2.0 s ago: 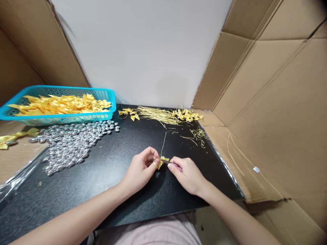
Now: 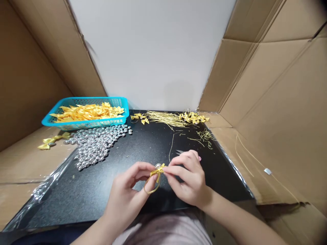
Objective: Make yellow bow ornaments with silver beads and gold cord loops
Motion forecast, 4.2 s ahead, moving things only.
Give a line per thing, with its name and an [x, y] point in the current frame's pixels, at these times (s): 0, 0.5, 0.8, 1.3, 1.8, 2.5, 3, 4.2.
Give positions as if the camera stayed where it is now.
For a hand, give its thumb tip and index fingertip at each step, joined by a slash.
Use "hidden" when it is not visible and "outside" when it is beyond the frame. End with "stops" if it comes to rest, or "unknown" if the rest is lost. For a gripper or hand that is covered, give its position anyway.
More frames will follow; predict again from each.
yellow bow ornament with silver bead: [158, 171] [158, 171] [157, 174] [156, 172] [157, 172] [157, 173] [155, 171] [189, 117]
left hand: [157, 178]/[155, 173] [157, 181]/[155, 177] [155, 178]/[151, 178] [155, 180]/[152, 178] [154, 180]/[156, 176] [152, 170]/[152, 182] [159, 173]/[154, 183] [159, 147]/[157, 149]
right hand: [166, 173]/[162, 172] [164, 168]/[162, 171] [161, 168]/[159, 170] [155, 182]/[164, 161] [160, 174]/[165, 174] [156, 178]/[169, 168] [158, 175]/[169, 165] [187, 123]/[187, 122]

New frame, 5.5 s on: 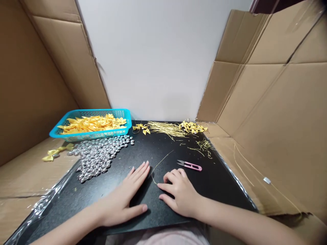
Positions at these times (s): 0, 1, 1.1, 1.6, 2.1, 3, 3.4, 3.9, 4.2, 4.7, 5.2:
gold cord piece: [156, 165] [153, 174] [153, 173] [160, 181] [159, 184] [158, 167] [157, 168] [163, 166] [161, 165] stops
left hand: [144, 205]/[151, 170] [139, 172]/[143, 157] [138, 171]/[141, 156] [155, 199]/[166, 173] [158, 193]/[167, 179] [161, 159]/[158, 167] [160, 158]/[161, 158] [161, 163]/[159, 165] [160, 160]/[158, 164] [158, 159]/[157, 162] [159, 160]/[157, 165]
right hand: [159, 197]/[157, 187] [170, 201]/[165, 193] [171, 200]/[165, 193] [168, 197]/[170, 193] [169, 183]/[167, 185] [163, 157]/[163, 160] [161, 160]/[162, 164] [161, 160]/[162, 163] [158, 164]/[160, 160] [158, 159]/[162, 161] [161, 158]/[163, 159]

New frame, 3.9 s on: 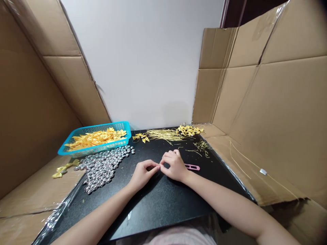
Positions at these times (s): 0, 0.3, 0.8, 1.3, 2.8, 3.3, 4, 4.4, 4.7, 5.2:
gold cord piece: [159, 167] [158, 166] [158, 165] [158, 165] [157, 165] [156, 168] [155, 174] [156, 173] [157, 171] [156, 167]
left hand: [161, 167]/[160, 170] [159, 164]/[158, 168] [158, 164]/[157, 167] [158, 165]/[157, 169] [157, 164]/[156, 168] [157, 169]/[156, 172] [154, 175]/[156, 178] [155, 175]/[155, 178] [155, 175]/[154, 177] [155, 162]/[158, 165]
right hand: [160, 165]/[162, 167] [158, 169]/[160, 165] [158, 163]/[162, 165] [160, 162]/[162, 163] [158, 165]/[156, 163] [157, 168]/[155, 166] [155, 176]/[154, 172] [157, 172]/[159, 171] [159, 169]/[158, 167] [161, 168]/[161, 170]

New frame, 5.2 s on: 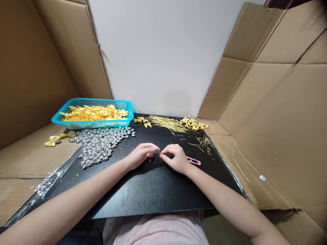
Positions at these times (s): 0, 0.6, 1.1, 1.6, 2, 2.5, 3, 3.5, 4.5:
left hand: [157, 150]/[159, 152] [162, 157]/[160, 160] [161, 155]/[157, 158] [159, 153]/[157, 157] [158, 153]/[156, 156] [161, 154]/[157, 155] [160, 152]/[160, 153] [160, 153]/[158, 156] [159, 155]/[157, 158]
right hand: [161, 156]/[162, 158] [163, 153]/[163, 156] [159, 156]/[162, 155] [161, 152]/[164, 155] [160, 154]/[164, 155] [158, 154]/[163, 152] [158, 155]/[162, 153] [163, 153]/[164, 154] [160, 154]/[156, 152]

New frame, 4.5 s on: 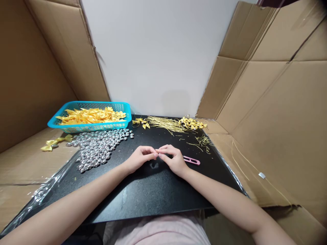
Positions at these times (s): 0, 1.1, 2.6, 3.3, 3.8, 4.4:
gold cord piece: [156, 159] [154, 164] [158, 159] [160, 155] stops
left hand: [158, 156]/[155, 159] [154, 169]/[153, 169] [159, 159]/[155, 163] [159, 156]/[159, 160] [159, 155]/[162, 156] [158, 155]/[163, 153]
right hand: [158, 155]/[155, 153] [154, 165]/[153, 166] [159, 158]/[163, 160] [161, 153]/[165, 155] [163, 151]/[166, 153] [161, 153]/[165, 151]

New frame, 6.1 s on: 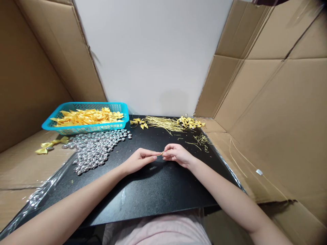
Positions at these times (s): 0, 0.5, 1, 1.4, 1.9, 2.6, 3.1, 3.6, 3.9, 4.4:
gold cord piece: [162, 154] [160, 154] [159, 156] [160, 157] [160, 161] [159, 163] [160, 162] [160, 161] [161, 159] [161, 157]
left hand: [157, 159]/[162, 157] [157, 158]/[160, 155] [160, 156]/[158, 160] [161, 158]/[158, 162] [161, 161]/[159, 166] stops
right hand: [162, 155]/[166, 152] [161, 155]/[165, 152] [160, 157]/[163, 154] [159, 159]/[163, 156] [160, 158]/[162, 157] [162, 158]/[162, 161] [162, 158]/[163, 161] [162, 157]/[164, 160] [163, 155]/[164, 158] [164, 154]/[163, 155]

